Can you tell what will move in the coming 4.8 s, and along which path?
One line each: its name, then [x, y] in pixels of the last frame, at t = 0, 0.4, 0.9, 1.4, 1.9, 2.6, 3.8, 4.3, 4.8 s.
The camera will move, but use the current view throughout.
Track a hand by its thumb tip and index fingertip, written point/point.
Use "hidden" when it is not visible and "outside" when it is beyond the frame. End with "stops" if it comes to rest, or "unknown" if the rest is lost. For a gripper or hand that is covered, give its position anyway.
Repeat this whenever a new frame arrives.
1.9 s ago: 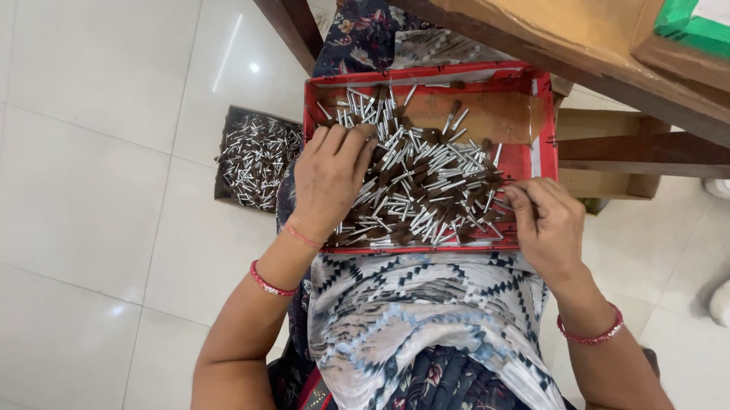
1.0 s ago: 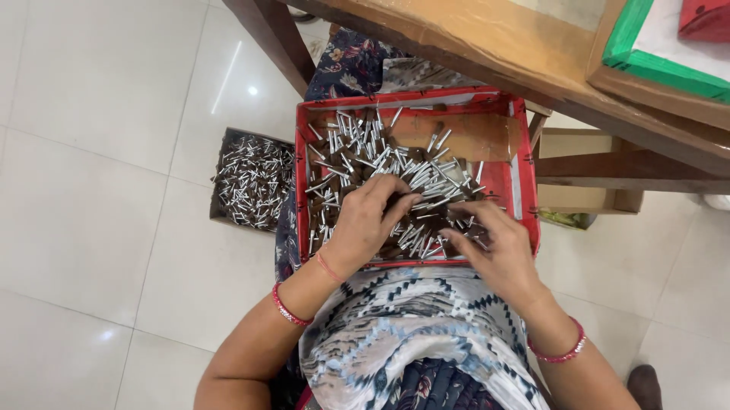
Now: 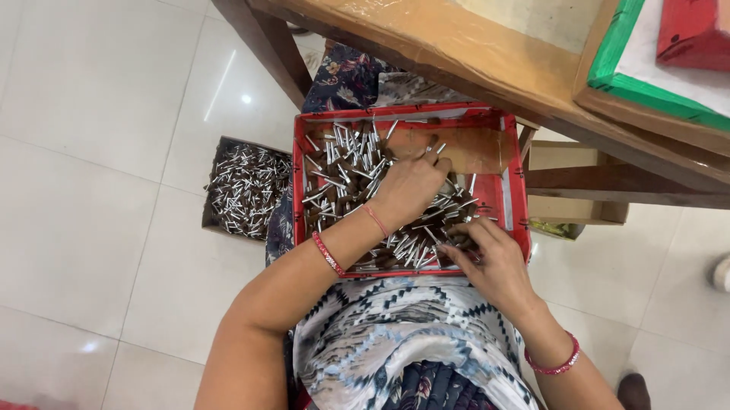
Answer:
left hand: [432, 180]/[436, 169] [453, 181]/[440, 171] [401, 166]/[388, 163] [393, 92]/[391, 88] outside outside outside outside outside
right hand: [445, 249]/[452, 231] [440, 211]/[456, 176] [448, 202]/[446, 189] [422, 163]/[436, 120] outside outside outside outside outside

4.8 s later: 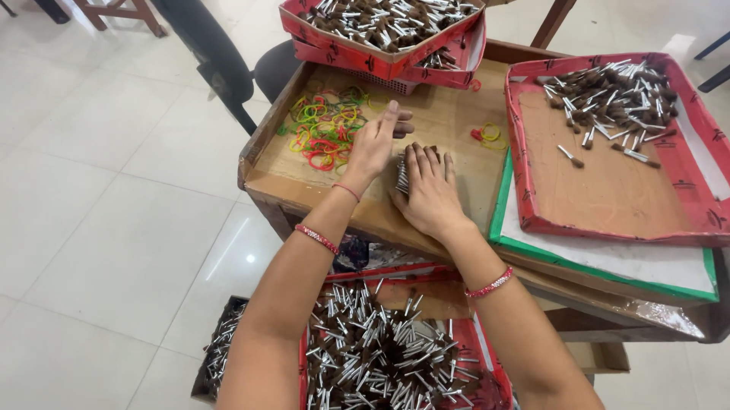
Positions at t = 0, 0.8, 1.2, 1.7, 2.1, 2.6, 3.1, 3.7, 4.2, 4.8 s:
bundle of small brown brushes with silver handles: [411, 171] [410, 172] [414, 168] [430, 164] [436, 260] [425, 251] [415, 183] [440, 198] [424, 294] [411, 312]
left hand: [392, 103]/[407, 115] [294, 294]/[326, 293] [305, 309]/[331, 308] [347, 267]/[353, 259] [441, 285]/[459, 232] [406, 296]/[405, 244] [354, 287]/[359, 279] [398, 265]/[385, 219] [430, 315]/[422, 257] [383, 276]/[397, 260]
right hand: [396, 194]/[412, 147] [411, 199]/[408, 166] [415, 199]/[415, 168] [419, 168]/[435, 153] [427, 254]/[417, 232] [407, 260]/[406, 251] [419, 187]/[416, 172] [431, 191]/[428, 188] [430, 269]/[414, 268] [424, 286]/[404, 279]

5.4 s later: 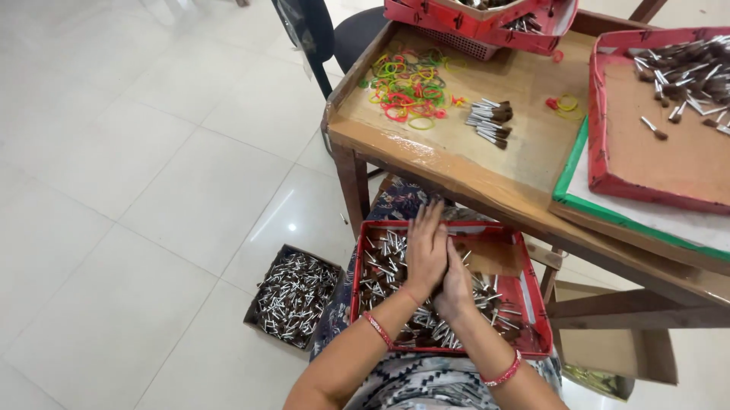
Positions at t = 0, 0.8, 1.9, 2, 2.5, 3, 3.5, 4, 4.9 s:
left hand: [451, 234]/[453, 214] [453, 230]/[453, 211] [485, 255]/[489, 235] [468, 240]/[466, 217] [487, 243]/[483, 222] [491, 245]/[489, 222] [492, 243]/[492, 220] [499, 238]/[497, 218] [516, 269]/[516, 244]
right hand: [460, 241]/[441, 233] [472, 246]/[454, 232] [484, 252]/[468, 236] [485, 256]/[467, 246] [499, 254]/[480, 241] [506, 256]/[490, 238] [508, 253]/[488, 233] [512, 253]/[495, 235] [517, 253]/[495, 229]

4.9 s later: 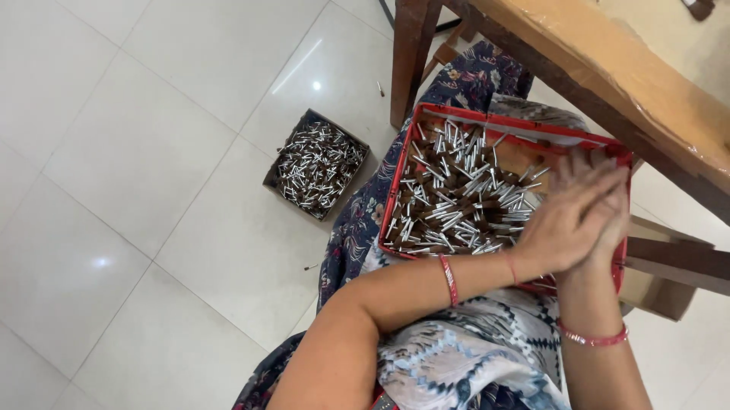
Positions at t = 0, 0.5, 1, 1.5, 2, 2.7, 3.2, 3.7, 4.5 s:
left hand: [610, 207]/[620, 174] [611, 200]/[619, 163] [606, 202]/[620, 172] [600, 196]/[609, 168] [581, 172]/[588, 145] [589, 208]/[600, 180] [590, 194]/[599, 164] [591, 188]/[601, 161] [596, 195]/[605, 164]
right hand: [610, 185]/[588, 149] [603, 182]/[579, 150] [599, 186]/[573, 153] [588, 186]/[567, 154] [594, 190]/[574, 159] [589, 189]/[570, 162] [588, 182]/[571, 155] [581, 183]/[571, 157] [588, 175]/[571, 150]

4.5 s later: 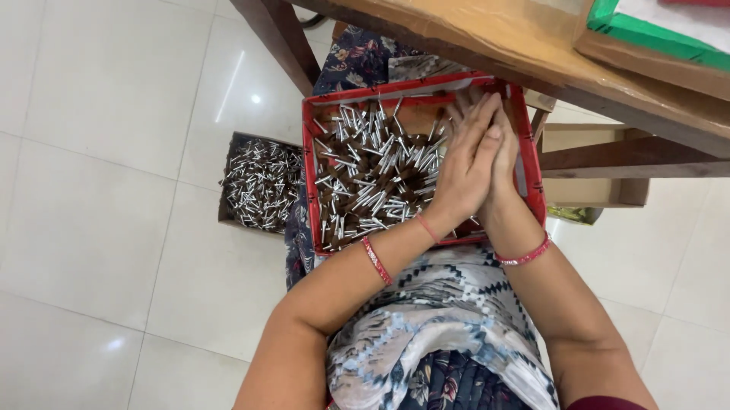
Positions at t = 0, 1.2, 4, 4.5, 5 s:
left hand: [496, 134]/[496, 100] [484, 127]/[487, 98] [480, 117]/[453, 90] [476, 101]/[483, 78] [467, 136]/[468, 108]
right hand: [488, 115]/[467, 94] [498, 124]/[476, 105] [496, 86]/[475, 77] [484, 106]/[462, 102] [468, 137]/[440, 129]

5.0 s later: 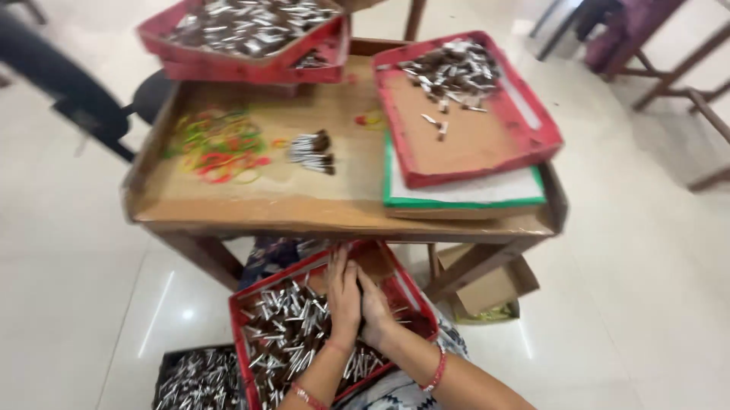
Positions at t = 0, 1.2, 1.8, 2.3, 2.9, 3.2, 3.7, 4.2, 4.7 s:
left hand: [360, 268]/[357, 250] [373, 278]/[369, 258] [362, 275]/[362, 254] [370, 274]/[367, 255] [367, 273]/[366, 254] [363, 272]/[366, 254] [370, 275]/[371, 259] stops
right hand: [367, 270]/[349, 269] [383, 266]/[365, 252] [373, 264]/[354, 261] [376, 266]/[357, 261] [375, 265]/[355, 260] [377, 265]/[358, 256] [383, 268]/[365, 259] [378, 272]/[360, 264] [379, 272]/[361, 262]

